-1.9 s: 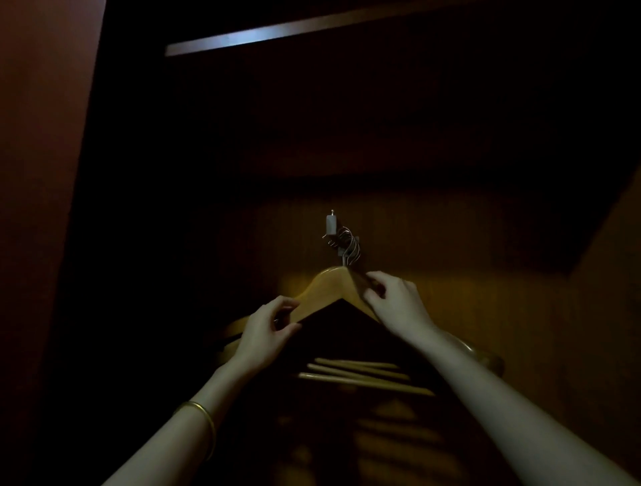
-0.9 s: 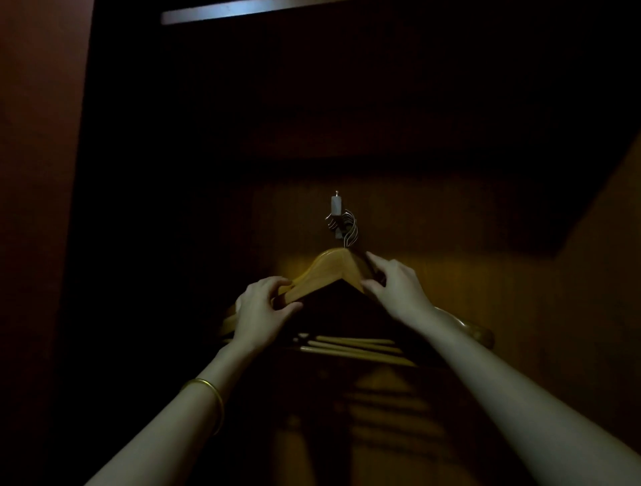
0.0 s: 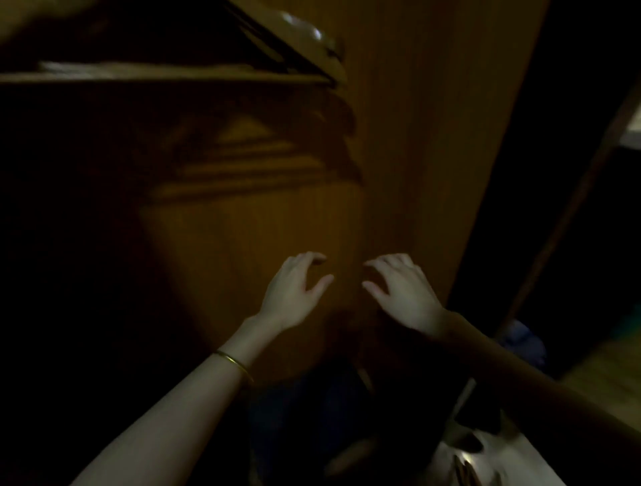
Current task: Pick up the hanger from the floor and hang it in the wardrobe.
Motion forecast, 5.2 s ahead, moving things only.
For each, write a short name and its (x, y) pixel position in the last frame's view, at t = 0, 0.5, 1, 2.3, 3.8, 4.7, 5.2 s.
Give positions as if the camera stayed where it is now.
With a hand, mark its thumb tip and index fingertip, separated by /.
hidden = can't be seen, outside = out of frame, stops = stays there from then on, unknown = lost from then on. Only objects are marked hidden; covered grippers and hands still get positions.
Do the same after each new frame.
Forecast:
pale wooden hanger: hidden outside outside outside (593, 142) outside outside
left hand: (332, 272)/(326, 254) (440, 402)/(434, 396) outside outside (466, 223)/(423, 186) outside outside
right hand: (361, 276)/(361, 253) (508, 435)/(505, 431) outside outside (541, 222)/(596, 129) outside outside

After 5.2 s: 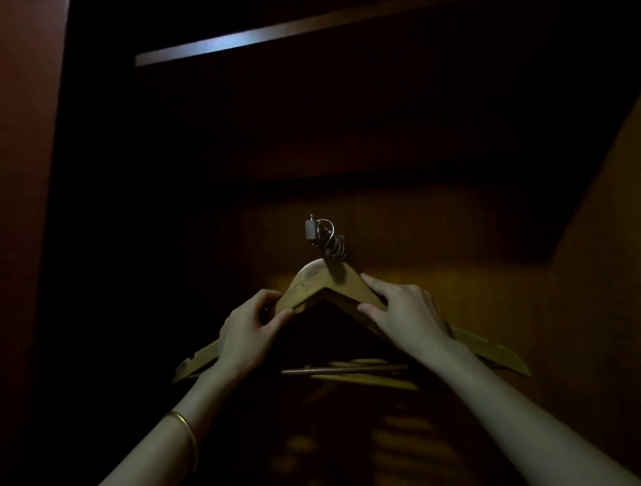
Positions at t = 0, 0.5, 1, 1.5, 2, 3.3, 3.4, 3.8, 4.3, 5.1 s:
pale wooden hanger: (327, 278) (329, 287) (327, 290) (317, 291) stops
left hand: (291, 310)/(288, 294) (291, 322)/(287, 303) (290, 326)/(281, 298) (340, 367)/(339, 341) outside unknown
right hand: (355, 300)/(359, 261) (362, 315)/(361, 273) (375, 327)/(370, 279) (379, 346)/(379, 305) outside unknown

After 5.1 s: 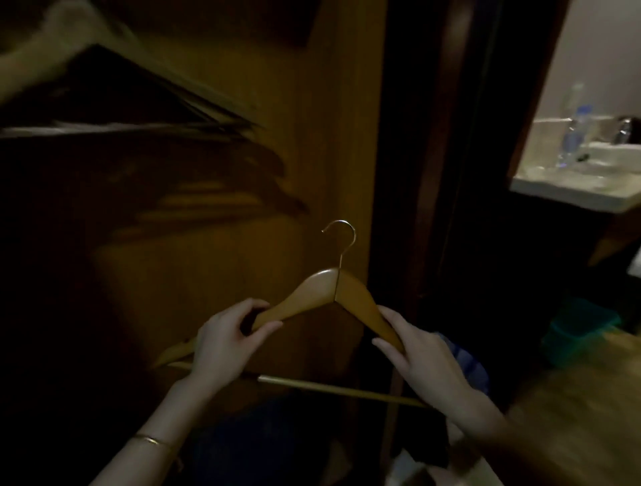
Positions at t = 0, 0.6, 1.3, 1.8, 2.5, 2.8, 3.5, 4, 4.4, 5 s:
brown wooden hanger: (335, 289) (173, 87) (99, 3) (99, 30) (98, 32) (95, 28) (89, 28) stops
left hand: (279, 326)/(275, 307) (108, 117)/(98, 109) (40, 26)/(25, 34) (55, 66)/(36, 62) (50, 74)/(34, 55) (52, 68)/(33, 45) (211, 211)/(212, 199) (333, 378)/(336, 376) outside/(384, 485) outside
right hand: (371, 335)/(372, 295) (212, 123)/(219, 93) (143, 31)/(140, 6) (143, 64)/(141, 26) (147, 65)/(145, 22) (141, 67)/(149, 15) (232, 201)/(236, 196) (364, 391)/(362, 394) outside outside

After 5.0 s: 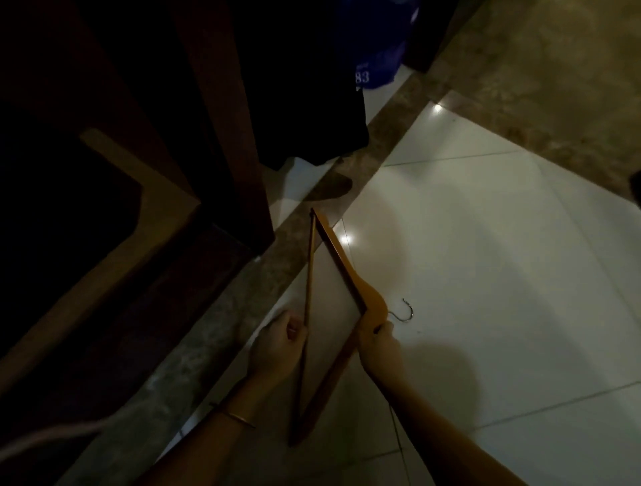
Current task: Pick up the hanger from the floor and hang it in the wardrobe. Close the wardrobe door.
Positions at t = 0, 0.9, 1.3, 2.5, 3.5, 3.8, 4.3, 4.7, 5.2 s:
honey-colored wooden hanger: (372, 312) (492, 219) hidden hidden hidden hidden hidden hidden hidden
left hand: (304, 325)/(304, 322) (391, 274)/(363, 224) unknown
right hand: (357, 327)/(366, 328) (471, 263)/(499, 258) unknown

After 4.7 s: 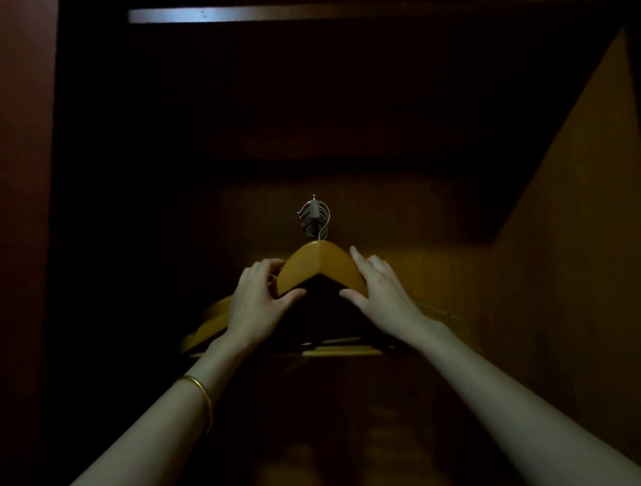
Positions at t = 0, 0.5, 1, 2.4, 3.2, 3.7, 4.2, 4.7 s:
reddish-brown sliding wardrobe door: (24, 210) (24, 210) (24, 210) outside outside (328, 436) (406, 438) (323, 371)
left hand: (303, 289)/(283, 259) (294, 305)/(274, 268) (179, 427)/(174, 389) outside outside/(371, 480) outside/(490, 469) outside/(598, 470) outside
right hand: (337, 287)/(350, 237) (316, 280)/(327, 251) (173, 444)/(167, 404) outside outside/(485, 472) outside/(576, 460) outside outside

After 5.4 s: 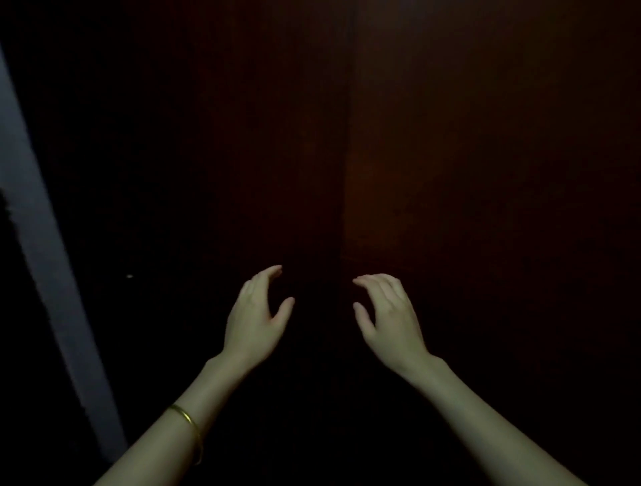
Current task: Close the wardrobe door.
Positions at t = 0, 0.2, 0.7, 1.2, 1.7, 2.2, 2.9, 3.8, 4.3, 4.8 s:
dark red sliding wardrobe door: (225, 230) (225, 230) (225, 230) (225, 230) (181, 218) (232, 224) (332, 230) (430, 248) (452, 228) (466, 241)
left hand: (292, 295)/(279, 260) (217, 292)/(209, 261) (133, 289)/(124, 274) (92, 279)/(94, 269) (116, 254)/(112, 244) (163, 248)/(162, 239) (237, 262)/(249, 257) (301, 287)/(318, 266) (315, 295)/(335, 276) (332, 299)/(355, 279)
right hand: (355, 303)/(352, 279) (261, 295)/(263, 270) (180, 283)/(180, 266) (125, 279)/(116, 262) (129, 281)/(129, 271) (167, 290)/(174, 284) (240, 281)/(245, 260) (313, 251)/(358, 233) (320, 250)/(363, 233) (338, 253)/(362, 234)

